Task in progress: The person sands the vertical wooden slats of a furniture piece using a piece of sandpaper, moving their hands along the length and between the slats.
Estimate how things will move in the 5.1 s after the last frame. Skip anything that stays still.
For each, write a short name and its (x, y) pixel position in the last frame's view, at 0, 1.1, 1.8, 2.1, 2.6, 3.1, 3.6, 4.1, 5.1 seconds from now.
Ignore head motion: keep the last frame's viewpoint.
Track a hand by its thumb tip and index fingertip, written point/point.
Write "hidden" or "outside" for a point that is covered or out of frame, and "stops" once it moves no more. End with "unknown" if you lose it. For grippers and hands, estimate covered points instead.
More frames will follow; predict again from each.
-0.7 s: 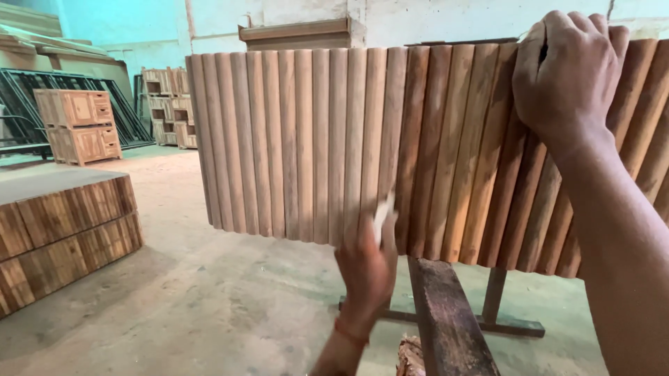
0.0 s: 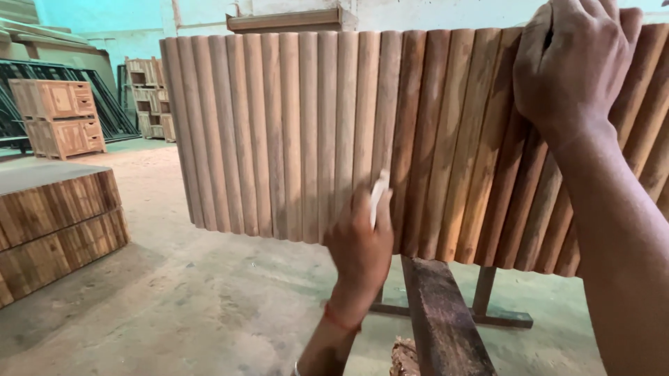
folded white sandpaper: (378, 195) (379, 255) (374, 216) (384, 117) (387, 100) (374, 188) (375, 168) (423, 115) (368, 223)
left hand: (384, 201)/(377, 199) (381, 240)/(378, 235) (384, 211)/(369, 203) (392, 133)/(380, 123) (390, 114)/(383, 107) (377, 179)/(375, 183) (380, 151)/(380, 153) (410, 119)/(406, 103) (374, 211)/(370, 207)
right hand: (565, 22)/(553, 18) (575, 26)/(563, 39) (571, 30)/(563, 41) (568, 27)/(559, 41) (566, 26)/(559, 42) (561, 29)/(556, 43) (560, 18)/(555, 33) (560, 16)/(551, 32) (569, 24)/(557, 33)

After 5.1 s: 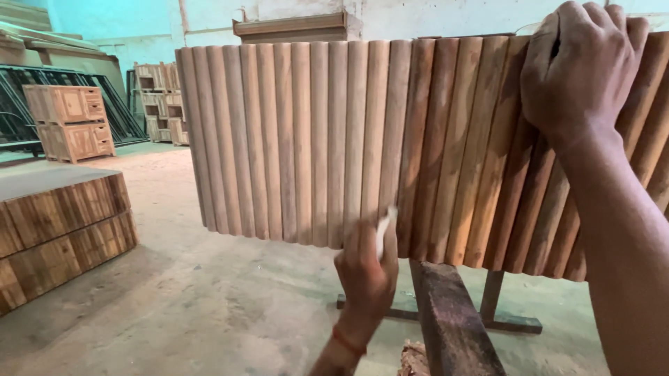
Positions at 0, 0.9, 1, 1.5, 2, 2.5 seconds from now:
folded white sandpaper: (384, 230) (394, 219) (390, 235) (394, 139) (409, 22) (398, 101)
left hand: (389, 218)/(385, 215) (396, 212)/(392, 191) (393, 231)/(390, 213) (396, 139)/(396, 126) (406, 42)/(398, 20) (398, 112)/(388, 91)
right hand: (574, 39)/(562, 48) (569, 40)/(560, 51) (570, 36)/(561, 50) (556, 40)/(550, 52) (565, 20)/(558, 39) (576, 47)/(566, 68)

